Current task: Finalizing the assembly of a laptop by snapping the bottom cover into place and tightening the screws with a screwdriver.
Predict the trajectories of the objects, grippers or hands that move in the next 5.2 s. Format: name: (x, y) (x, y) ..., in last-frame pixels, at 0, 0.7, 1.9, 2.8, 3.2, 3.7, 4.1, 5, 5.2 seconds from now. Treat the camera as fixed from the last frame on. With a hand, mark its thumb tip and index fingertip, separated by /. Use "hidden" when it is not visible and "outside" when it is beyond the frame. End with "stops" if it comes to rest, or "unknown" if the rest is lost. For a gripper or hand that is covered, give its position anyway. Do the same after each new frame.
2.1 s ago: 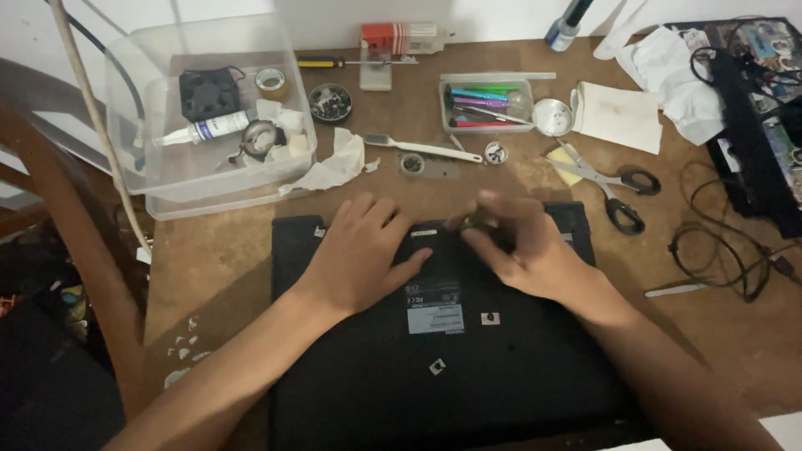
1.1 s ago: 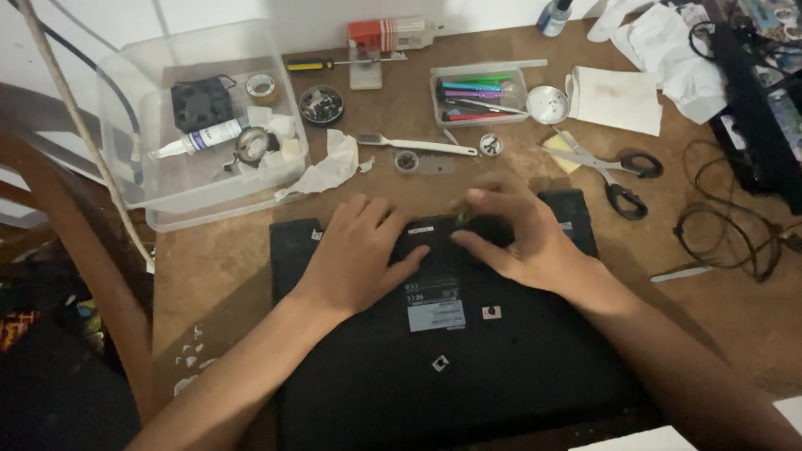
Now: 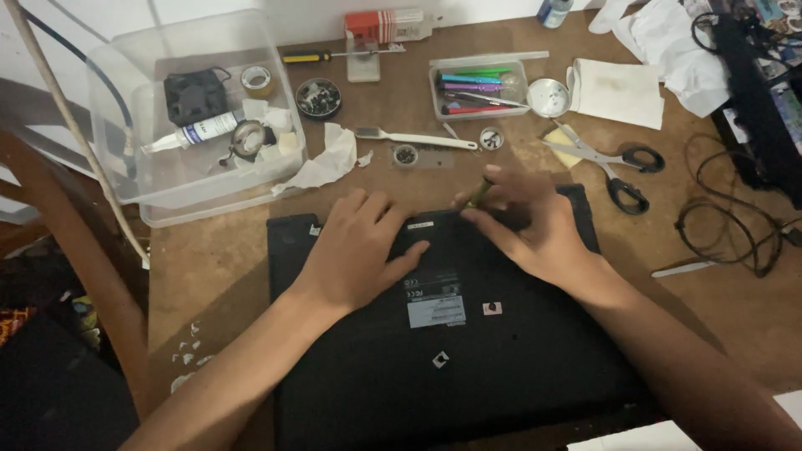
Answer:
green precision screwdriver: (477, 194) (463, 209) (492, 192) (614, 173) (609, 189) (603, 208) stops
left hand: (424, 245)/(407, 218) (422, 245)/(407, 217) (428, 245)/(414, 211) (412, 153)/(412, 148) (388, 227)/(355, 223) (382, 201)/(356, 226) (362, 194)/(343, 222) (262, 185)/(300, 214) (260, 202)/(278, 214)
right hand: (458, 209)/(479, 163) (460, 217)/(467, 180) (480, 214)/(509, 158) (621, 195)/(602, 146) (517, 214)/(531, 206) (471, 204)/(513, 213) (446, 223)/(473, 216) (358, 299)/(382, 222) (358, 298)/(384, 225)

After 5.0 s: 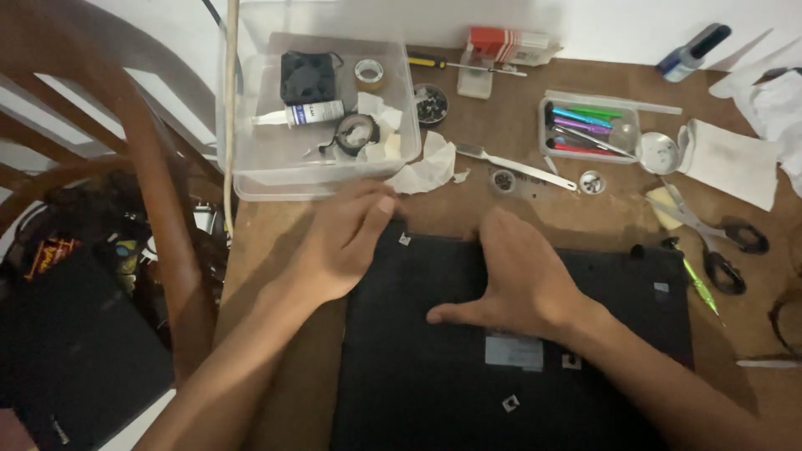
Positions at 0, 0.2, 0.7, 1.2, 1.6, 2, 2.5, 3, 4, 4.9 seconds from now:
left hand: (386, 192)/(404, 225) (375, 207)/(381, 220) (347, 193)/(347, 246) (369, 211)/(354, 268) (445, 265)/(428, 225) (601, 273)/(532, 239) (597, 280)/(526, 255) (670, 311)/(619, 247) (472, 252)/(446, 225) (357, 184)/(378, 207)
right hand: (436, 321)/(473, 247) (434, 319)/(472, 250) (352, 287)/(422, 250) (357, 285)/(422, 247) (541, 260)/(562, 247) (569, 277)/(613, 260) (575, 282)/(618, 263) (719, 289)/(705, 265) (671, 310)/(689, 261) unknown

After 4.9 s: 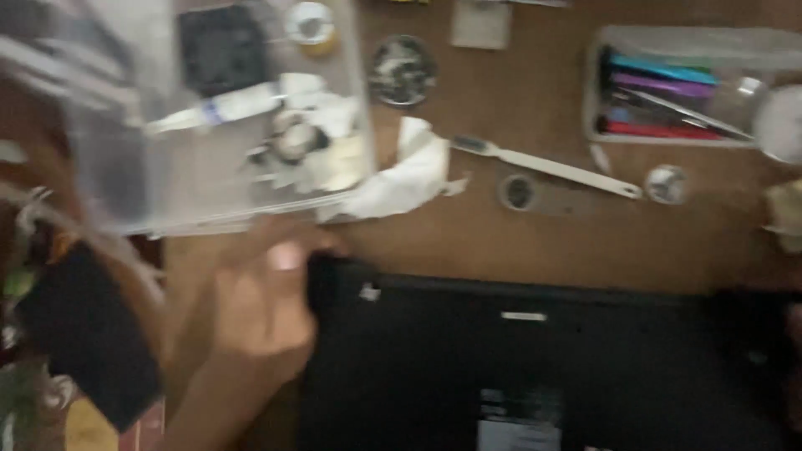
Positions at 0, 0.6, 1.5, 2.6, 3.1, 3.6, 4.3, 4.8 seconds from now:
black laptop: (524, 420) (524, 420) (524, 421) (509, 404) (528, 433) outside stops
left hand: (283, 247)/(336, 250) (245, 228)/(315, 287) (318, 319)/(347, 270) (358, 380)/(345, 307) (404, 398)/(346, 303) (498, 370)/(431, 337) (494, 344)/(434, 367) (471, 323)/(433, 352)

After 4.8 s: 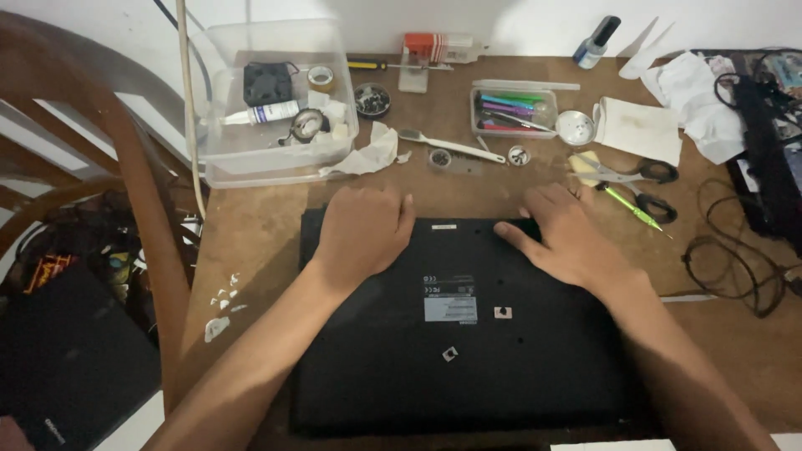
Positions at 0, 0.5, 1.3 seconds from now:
left hand: (410, 197)/(389, 228) (407, 197)/(386, 218) (336, 233)/(313, 208)
right hand: (494, 224)/(528, 226) (513, 227)/(540, 219) (627, 230)/(626, 223)

